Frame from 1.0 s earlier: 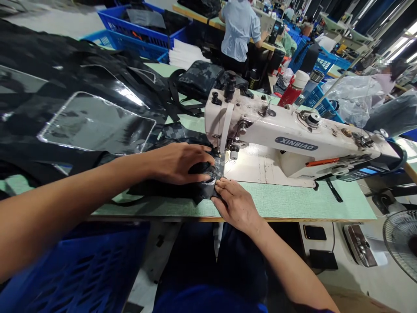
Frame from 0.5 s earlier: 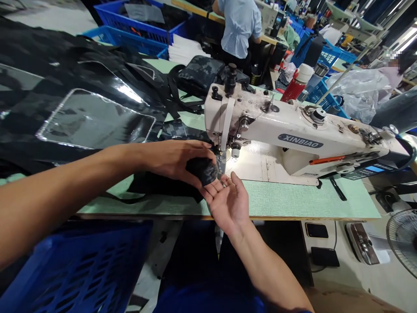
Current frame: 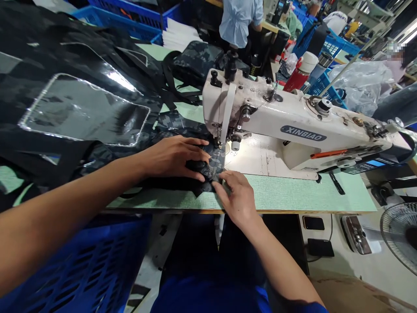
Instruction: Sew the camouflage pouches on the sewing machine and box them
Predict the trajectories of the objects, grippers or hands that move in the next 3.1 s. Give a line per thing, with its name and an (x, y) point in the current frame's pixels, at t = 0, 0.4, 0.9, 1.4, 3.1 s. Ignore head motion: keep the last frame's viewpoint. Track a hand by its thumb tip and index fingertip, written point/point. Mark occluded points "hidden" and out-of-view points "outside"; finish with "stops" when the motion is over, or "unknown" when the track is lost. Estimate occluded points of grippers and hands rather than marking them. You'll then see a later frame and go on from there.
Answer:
small camouflage pouch: (186, 152) (185, 152) (186, 149) (185, 137) (178, 132)
left hand: (202, 174)/(205, 165) (203, 174)/(206, 167) (204, 167)/(208, 160) (209, 155)/(205, 149) unknown
right hand: (216, 181)/(214, 177) (207, 198)/(201, 189) (209, 190)/(203, 184) (211, 174)/(207, 172) (223, 159)/(217, 159)

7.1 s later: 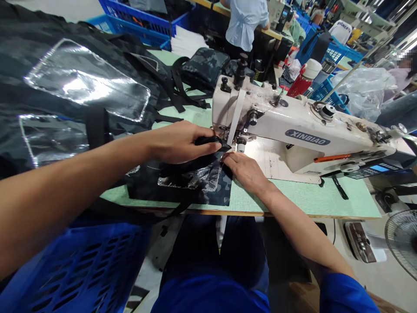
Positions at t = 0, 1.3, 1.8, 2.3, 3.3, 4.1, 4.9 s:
small camouflage pouch: (186, 174) (195, 157) (193, 149) (196, 146) (192, 146) (193, 145) (190, 141)
left hand: (218, 147)/(206, 150) (214, 176)/(215, 172) (217, 166)/(215, 161) (217, 169)/(216, 169) (208, 166)/(216, 157) (211, 168)/(213, 163) (214, 164)/(216, 160)
right hand: (228, 163)/(218, 164) (238, 167)/(224, 161) (236, 166)/(229, 166) (243, 149)/(243, 146) (215, 152)/(215, 152) (214, 172)/(216, 170) (222, 177)/(216, 172)

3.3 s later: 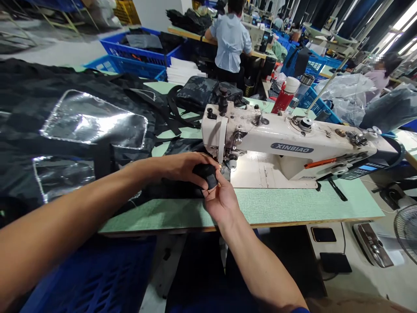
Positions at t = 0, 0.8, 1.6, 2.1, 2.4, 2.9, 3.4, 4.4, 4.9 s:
small camouflage pouch: (189, 167) (190, 165) (187, 162) (186, 150) (184, 151) (187, 151) (185, 159) stops
camouflage panels with clear windows and straps: (85, 137) (85, 137) (85, 137) (85, 137) (85, 137) (85, 137) (54, 151) (43, 163) (58, 151)
left hand: (206, 184)/(213, 174) (208, 185)/(211, 179) (212, 180)/(213, 176) (214, 165)/(212, 160) (213, 166)/(213, 160) (212, 166)/(213, 157) (49, 127)/(8, 116) (12, 199)/outside unknown
right hand: (212, 169)/(212, 169) (212, 188)/(214, 186) (220, 192)/(215, 188) (223, 177)/(220, 179) (225, 175)/(221, 176) (226, 175)/(221, 172) stops

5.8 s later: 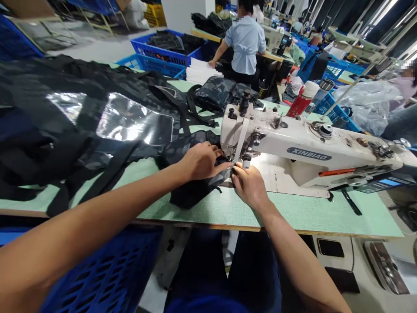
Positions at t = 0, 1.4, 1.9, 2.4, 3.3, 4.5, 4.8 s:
small camouflage pouch: (194, 167) (199, 186) (202, 183) (203, 183) (200, 178) (203, 173) (204, 164)
right hand: (233, 174)/(230, 172) (227, 186)/(226, 193) (237, 193)/(237, 190) (246, 188)/(245, 188) (231, 207)/(227, 205) (221, 211)/(219, 203) (223, 199)/(221, 192)

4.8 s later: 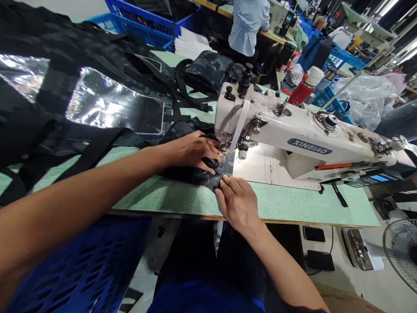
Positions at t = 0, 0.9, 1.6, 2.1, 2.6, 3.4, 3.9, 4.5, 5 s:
small camouflage pouch: (194, 152) (195, 136) (189, 150) (192, 174) (196, 173) (198, 152) (199, 144) (197, 138) (191, 75)
left hand: (211, 169)/(217, 162) (217, 153)/(217, 145) (218, 148)/(213, 141) (222, 154)/(209, 151) (220, 162)/(211, 147) (215, 178)/(216, 174) (217, 169)/(218, 161) (221, 157)/(218, 156) (189, 100)/(190, 92)
right hand: (215, 191)/(213, 183) (223, 169)/(219, 162) (224, 169)/(222, 163) (224, 172)/(220, 167) (212, 200)/(210, 188) (217, 193)/(217, 183) (217, 181)/(218, 172) (220, 171)/(221, 164) (221, 170)/(218, 171)

